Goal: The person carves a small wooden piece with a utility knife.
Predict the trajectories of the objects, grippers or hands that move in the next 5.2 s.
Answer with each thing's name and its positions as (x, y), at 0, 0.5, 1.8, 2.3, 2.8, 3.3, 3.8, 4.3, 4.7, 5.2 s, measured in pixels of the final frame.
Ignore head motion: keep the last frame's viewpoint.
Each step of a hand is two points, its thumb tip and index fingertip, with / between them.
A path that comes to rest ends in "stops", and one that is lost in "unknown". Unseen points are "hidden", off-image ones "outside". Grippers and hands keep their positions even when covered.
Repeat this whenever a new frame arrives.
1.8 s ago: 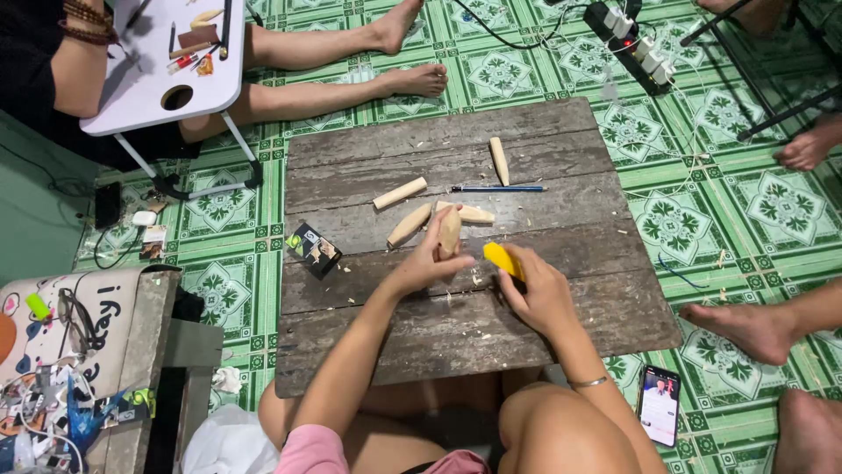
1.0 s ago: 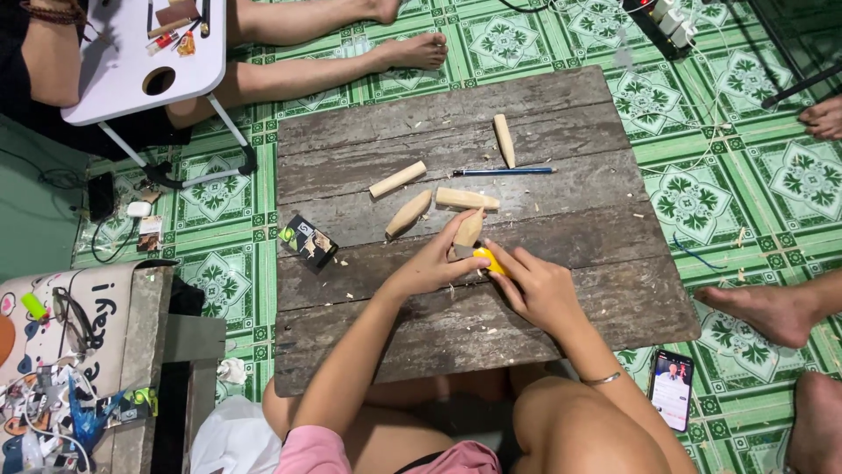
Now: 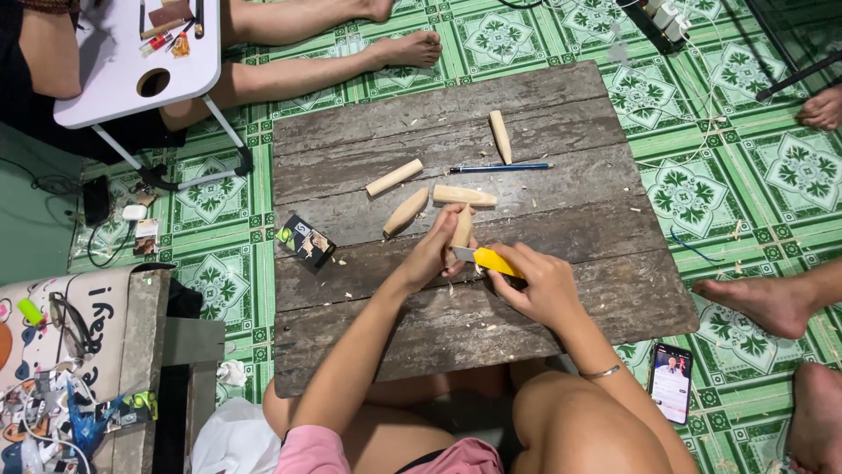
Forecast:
left hand: (451, 215)/(470, 207) (489, 267)/(480, 206) (494, 271)/(483, 201) (497, 271)/(487, 209) (497, 268)/(486, 206) (495, 277)/(490, 213) (492, 265)/(484, 221) (494, 266)/(491, 216) (496, 266)/(490, 218) (497, 267)/(484, 219)

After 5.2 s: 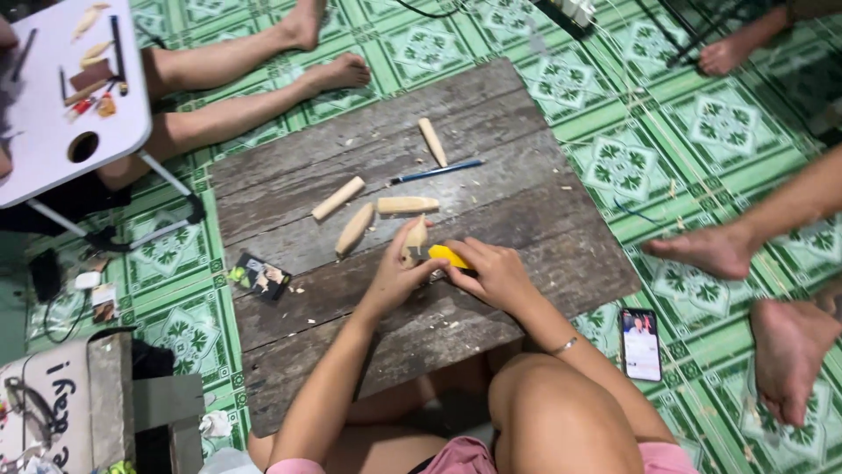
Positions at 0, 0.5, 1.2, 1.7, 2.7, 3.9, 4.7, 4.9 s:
tapered carved wooden piece: (414, 242) (414, 239) (416, 241) (417, 240) (417, 242) (429, 249) stops
yellow utility knife: (449, 257) (454, 259) (451, 264) (452, 260) (457, 257) (465, 261) stops
left hand: (447, 262)/(428, 219) (451, 276)/(421, 219) (450, 275)/(429, 218) (450, 273)/(428, 215) (454, 267)/(430, 212) (466, 266)/(439, 227) (463, 277)/(441, 246) (465, 272)/(442, 247)
right hand: (447, 269)/(445, 245) (451, 275)/(452, 229) (449, 275)/(449, 253) (449, 273)/(447, 249) (454, 266)/(461, 254) (484, 232)/(495, 268) stops

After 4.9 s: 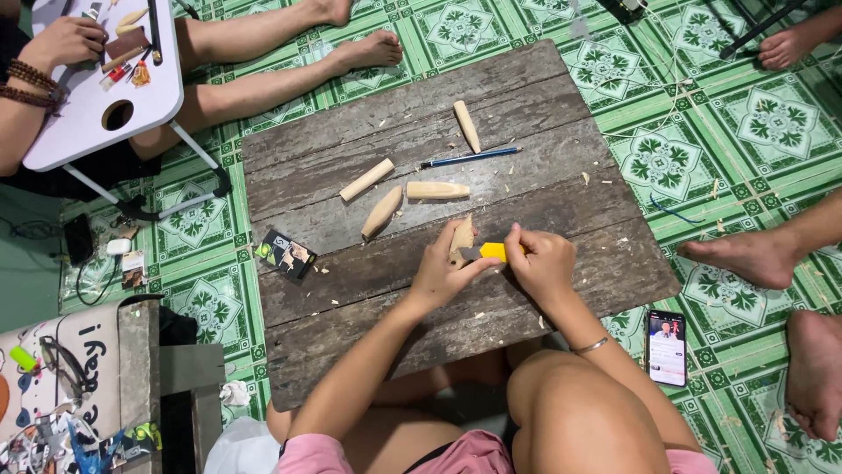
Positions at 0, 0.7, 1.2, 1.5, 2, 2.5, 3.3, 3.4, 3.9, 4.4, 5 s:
tapered carved wooden piece: (460, 241) (442, 218) (451, 230) (451, 230) (456, 235) (452, 236) stops
left hand: (495, 264)/(473, 236) (440, 220)/(446, 195) (478, 259)/(467, 204) (482, 258)/(472, 213) (492, 258)/(473, 209) (486, 261)/(474, 215) (486, 258)/(477, 230) (488, 259)/(478, 232) (487, 261)/(475, 240) stops
right hand: (515, 227)/(522, 261) (483, 247)/(491, 230) (477, 263)/(484, 246) (480, 260)/(485, 241) (488, 252)/(495, 235) (486, 261)/(487, 241) stops

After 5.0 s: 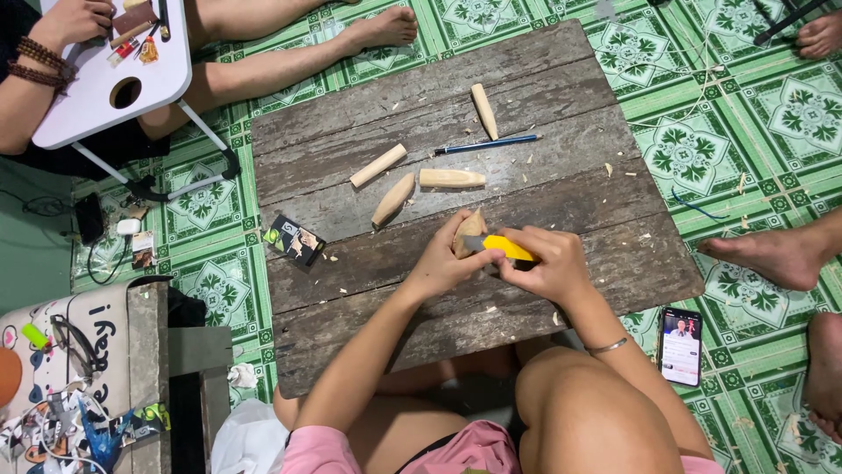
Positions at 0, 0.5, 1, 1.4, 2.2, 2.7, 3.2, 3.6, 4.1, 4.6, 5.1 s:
tapered carved wooden piece: (468, 233) (465, 227) (463, 221) (460, 220) (461, 225) (463, 221) stops
yellow utility knife: (507, 249) (500, 247) (499, 247) (497, 246) (511, 234) (501, 247) (500, 244) (515, 229) (499, 250) stops
left hand: (504, 255)/(487, 235) (500, 261)/(483, 212) (489, 251)/(479, 196) (492, 252)/(483, 208) (494, 239)/(480, 208) (495, 257)/(483, 202) (496, 247)/(481, 201) (492, 235)/(473, 202) (495, 261)/(483, 200) (495, 253)/(485, 208) (492, 245)/(476, 201)
right hand: (497, 258)/(499, 236) (494, 259)/(498, 235) (493, 258)/(501, 237) (490, 257)/(497, 235) (503, 244)/(505, 221) (493, 257)/(500, 236) (494, 252)/(498, 231) (504, 237)/(510, 219) (492, 259)/(497, 239) (491, 260)/(495, 237) (492, 252)/(492, 230)

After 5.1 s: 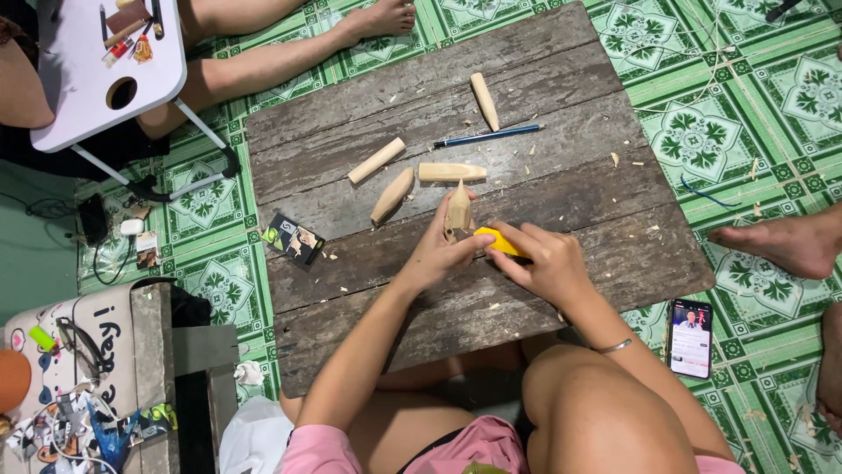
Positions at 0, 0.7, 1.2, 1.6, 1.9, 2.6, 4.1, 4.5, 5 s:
yellow utility knife: (497, 242) (531, 211) (501, 243) (500, 242) (500, 243) (498, 248) (503, 247) (504, 245) (522, 232)
left hand: (493, 243)/(476, 197) (504, 245)/(482, 202) (501, 250)/(483, 200) (498, 247)/(479, 203) (497, 245)/(477, 196) (503, 247)/(490, 207) (504, 254)/(488, 190) (505, 248)/(493, 202) (501, 246)/(479, 202)
right hand: (494, 249)/(494, 227) (520, 219)/(534, 197) (497, 253)/(499, 230) (497, 251)/(496, 229) (497, 252)/(496, 229) (493, 257)/(492, 233) (496, 258)/(496, 234) (500, 253)/(497, 230) (509, 240)/(544, 177)

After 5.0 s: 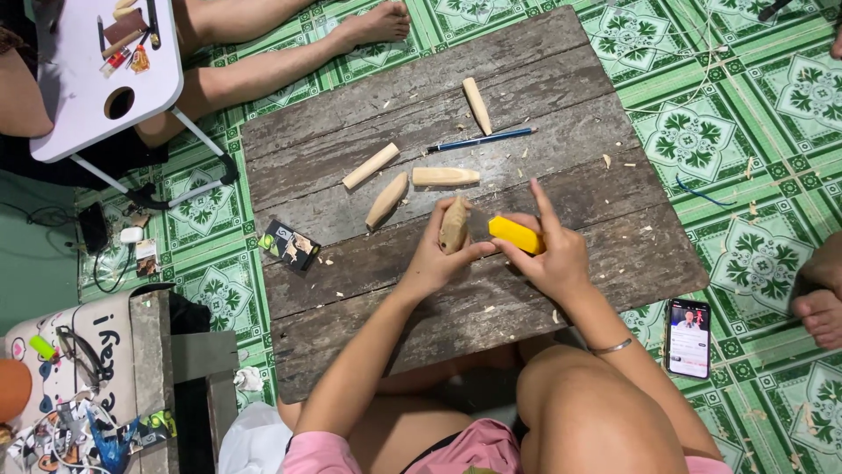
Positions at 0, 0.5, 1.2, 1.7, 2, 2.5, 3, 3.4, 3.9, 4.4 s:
tapered carved wooden piece: (454, 225) (459, 223) (468, 232) (468, 231) (469, 230) (466, 233) (465, 232) (475, 219) (496, 254) (523, 234)
yellow utility knife: (514, 234) (497, 249) (506, 259) (511, 254) (507, 257) (507, 259) (516, 244) (528, 236) (533, 248) (553, 235)
left hand: (493, 248)/(471, 205) (494, 255)/(479, 193) (500, 261)/(488, 217) (503, 264)/(487, 204) (499, 263)/(489, 203) (499, 265)/(488, 208) (512, 257)/(497, 213) (489, 248)/(468, 193) (502, 274)/(497, 225) (388, 449)/(350, 440)
right hand: (501, 242)/(534, 179) (490, 258)/(488, 227) (498, 267)/(497, 239) (503, 264)/(498, 237) (499, 266)/(492, 239) (501, 269)/(492, 240) (504, 257)/(510, 230) (515, 245)/(520, 215) (514, 260)/(525, 229) (543, 251)/(539, 222)

